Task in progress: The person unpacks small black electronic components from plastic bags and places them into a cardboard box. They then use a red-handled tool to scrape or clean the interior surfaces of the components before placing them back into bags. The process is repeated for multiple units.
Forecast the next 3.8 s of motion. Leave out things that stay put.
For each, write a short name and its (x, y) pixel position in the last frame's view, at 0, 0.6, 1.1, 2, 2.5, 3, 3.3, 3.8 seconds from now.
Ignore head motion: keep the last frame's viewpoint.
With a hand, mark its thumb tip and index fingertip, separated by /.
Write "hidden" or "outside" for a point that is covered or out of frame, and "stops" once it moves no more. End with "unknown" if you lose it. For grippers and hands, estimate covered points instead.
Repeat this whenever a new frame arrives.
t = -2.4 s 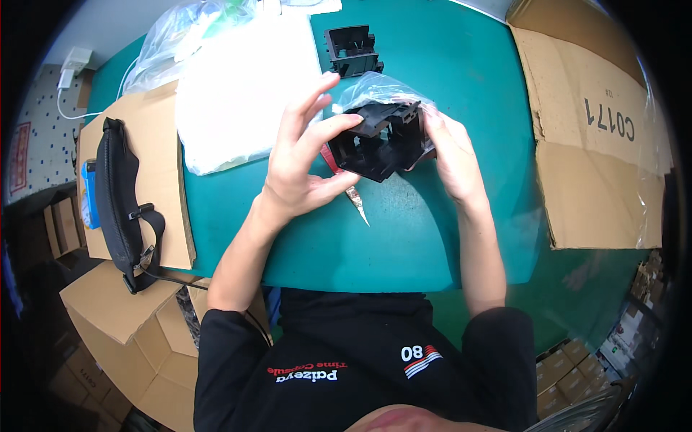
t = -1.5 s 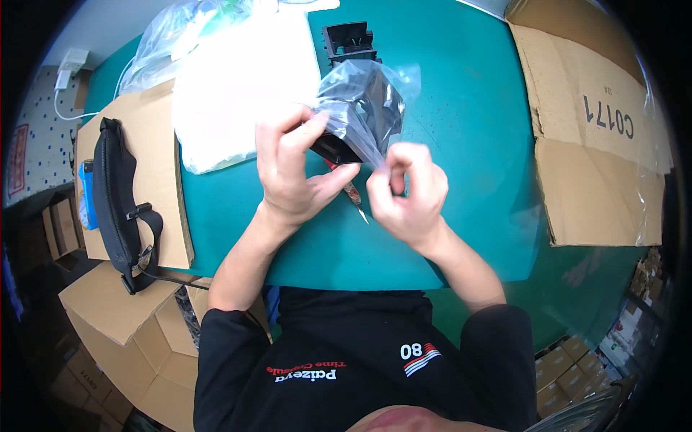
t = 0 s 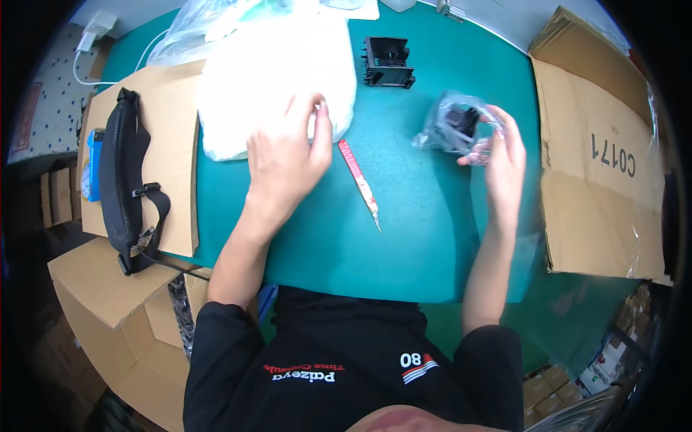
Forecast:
black plastic housing: (458, 124) (491, 109) stops
clear plastic bag: (457, 126) (495, 112) stops
clear plastic bag: hidden hidden (330, 122) (382, 140) (373, 158) (386, 139) (384, 162) (395, 173)
left hand: (322, 114)/(320, 102) (307, 100)/(295, 92) (336, 127)/(339, 113) (351, 126)/(342, 135) (381, 166)/(362, 154) (362, 141)/(361, 134) (384, 165)/(374, 129) (386, 160)/(383, 148)
right hand: (496, 128)/(485, 108) (530, 130)/(550, 116) (396, 172)/(426, 122) (445, 130)/(462, 128) (390, 173)/(403, 173) (419, 155)/(425, 151) (400, 173)/(412, 175) (400, 169)/(414, 169)

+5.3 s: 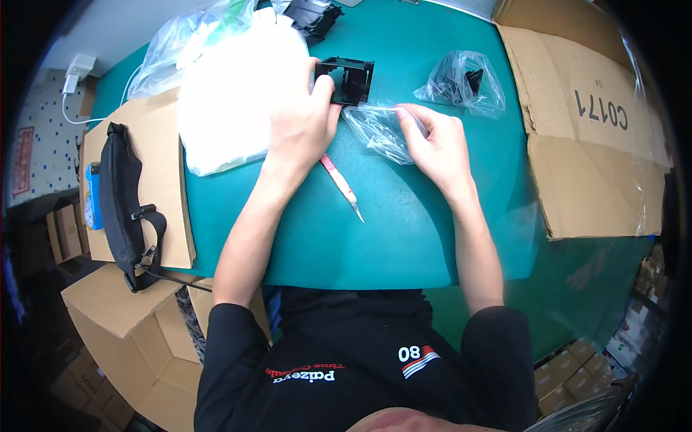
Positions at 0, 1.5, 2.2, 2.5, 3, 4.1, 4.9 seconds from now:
black plastic housing: (345, 81) (346, 122) (356, 120) (385, 113) (379, 124) (451, 117) (451, 117)
clear plastic bag: (381, 132) (362, 102) (360, 97) (379, 93) (385, 128) (468, 115) (468, 115)
black plastic housing: (316, 18) (316, 18) (316, 18) (316, 18) (316, 18) (341, 6) (382, 150)
left hand: (334, 102)/(326, 90) (348, 155)/(323, 107) (355, 144)/(332, 111) (333, 126)/(319, 109) (337, 129)/(344, 114) (344, 10)/(337, 5) (330, 196)/(338, 177)
right hand: (401, 114)/(399, 111) (377, 144)/(382, 133) (342, 168)/(358, 117) (396, 120)/(402, 130) (436, 114)/(412, 100) (367, 145)/(376, 123) (386, 171)/(369, 115)

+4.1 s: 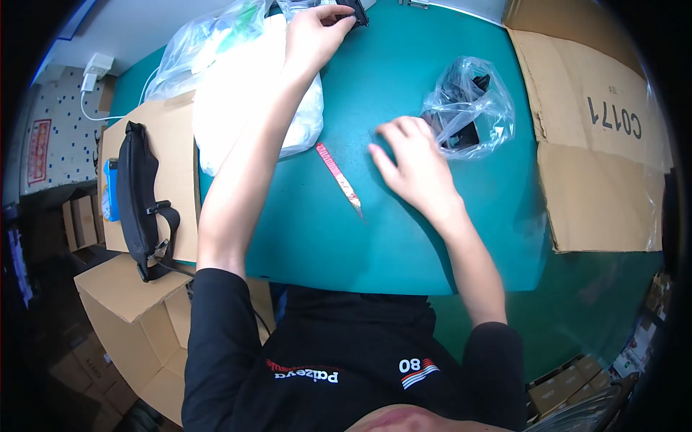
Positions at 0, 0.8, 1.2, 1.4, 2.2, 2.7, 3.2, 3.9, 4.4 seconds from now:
black plastic housing: (349, 13) (387, 157) (369, 164) (355, 157) (378, 153) stops
red-handled craft knife: (341, 179) (345, 184) (310, 194) (302, 177) (338, 148) (346, 170) stops
left hand: (352, 18)/(346, 12) (337, 200)/(345, 181) (303, 199)/(302, 194) (291, 183)/(301, 167) (323, 154)/(332, 137) (331, 175)/(343, 153) (333, 176)/(340, 157) (336, 175)/(336, 164) (338, 173)/(337, 163)
right hand: (374, 151)/(384, 129) (391, 177)/(375, 121) (369, 160)/(401, 119) (382, 199)/(368, 114) (360, 182)/(370, 130) (374, 172)/(371, 127) (362, 180)/(372, 128) stops

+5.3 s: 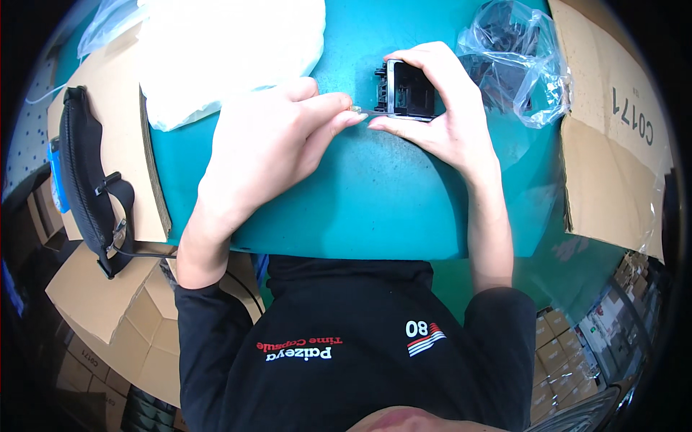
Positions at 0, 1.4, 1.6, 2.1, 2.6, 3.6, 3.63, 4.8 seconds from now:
black plastic housing: (407, 90) (409, 91) (408, 91) (408, 91) (408, 94) (410, 140) stops
red-handled craft knife: (357, 110) (357, 72) (358, 64) (342, 49) (347, 54) (375, 106) (375, 106) (375, 141)
left hand: (347, 116)/(344, 102) (347, 77)/(339, 67) (347, 71)/(339, 61) (330, 53)/(325, 47) (334, 68)/(340, 54) (359, 111)/(382, 91) (359, 112)/(382, 91) (345, 153)/(349, 137)
right hand: (372, 122)/(395, 60) (369, 122)/(410, 64) (369, 124)/(411, 64) (371, 122)/(409, 59) (381, 123)/(407, 60) (449, 205)/(414, 74) (449, 205)/(414, 74) (397, 221)/(434, 99)

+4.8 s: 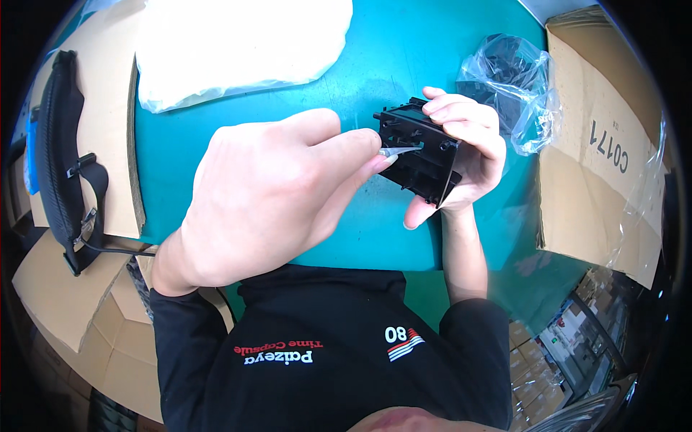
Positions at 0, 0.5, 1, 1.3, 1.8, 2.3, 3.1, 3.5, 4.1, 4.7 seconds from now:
black plastic housing: (418, 153) (412, 147) (415, 138) (440, 128) (422, 125) (419, 124) (429, 120) (403, 120) (415, 144) (408, 148)
red-handled craft knife: (388, 152) (379, 149) (381, 129) (384, 106) (393, 136) (390, 134) (352, 105) (333, 133) (347, 161) (341, 161)
left hand: (356, 161)/(363, 146) (345, 162)/(350, 146) (339, 139)/(348, 120) (359, 114)/(377, 86) (370, 135)/(390, 110) (370, 138)/(381, 112) (374, 141)/(373, 86) (372, 152)/(391, 79) (346, 163)/(396, 140) (348, 167)/(384, 132)
right hand: (393, 231)/(448, 121) (378, 206)/(425, 120) (375, 188)/(419, 117) (522, 143)/(442, 79) (484, 103)/(411, 87) (478, 98)/(398, 86) (427, 130)/(445, 77) (384, 175)/(464, 86) (387, 176)/(449, 98) (382, 178)/(442, 103)

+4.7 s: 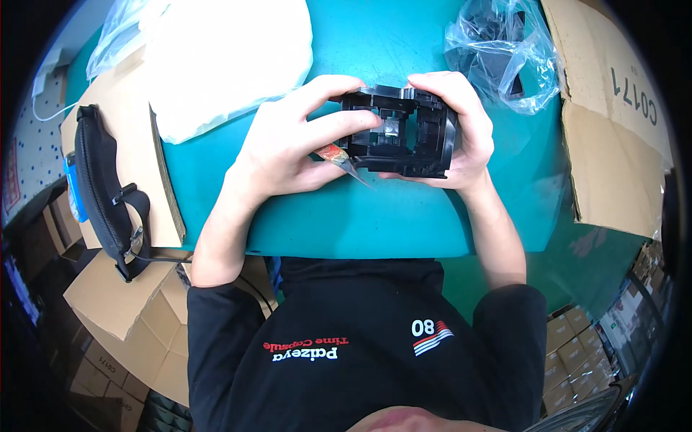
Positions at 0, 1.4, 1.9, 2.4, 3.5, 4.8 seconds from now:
black plastic housing: (397, 132) (394, 144) (398, 141) (402, 141) (404, 77) (385, 73)
red-handled craft knife: (336, 157) (330, 168) (336, 173) (331, 180) (305, 154) (305, 154)
left hand: (350, 161)/(371, 122) (341, 161)/(361, 124) (341, 150)/(371, 125) (339, 152)/(364, 129) (298, 106)/(299, 100) (311, 109)/(312, 99)
right hand: (376, 166)/(408, 79) (379, 156)/(401, 94) (379, 161)/(409, 90) (380, 163)/(413, 89) (398, 102)/(425, 47) (363, 157)/(418, 72)

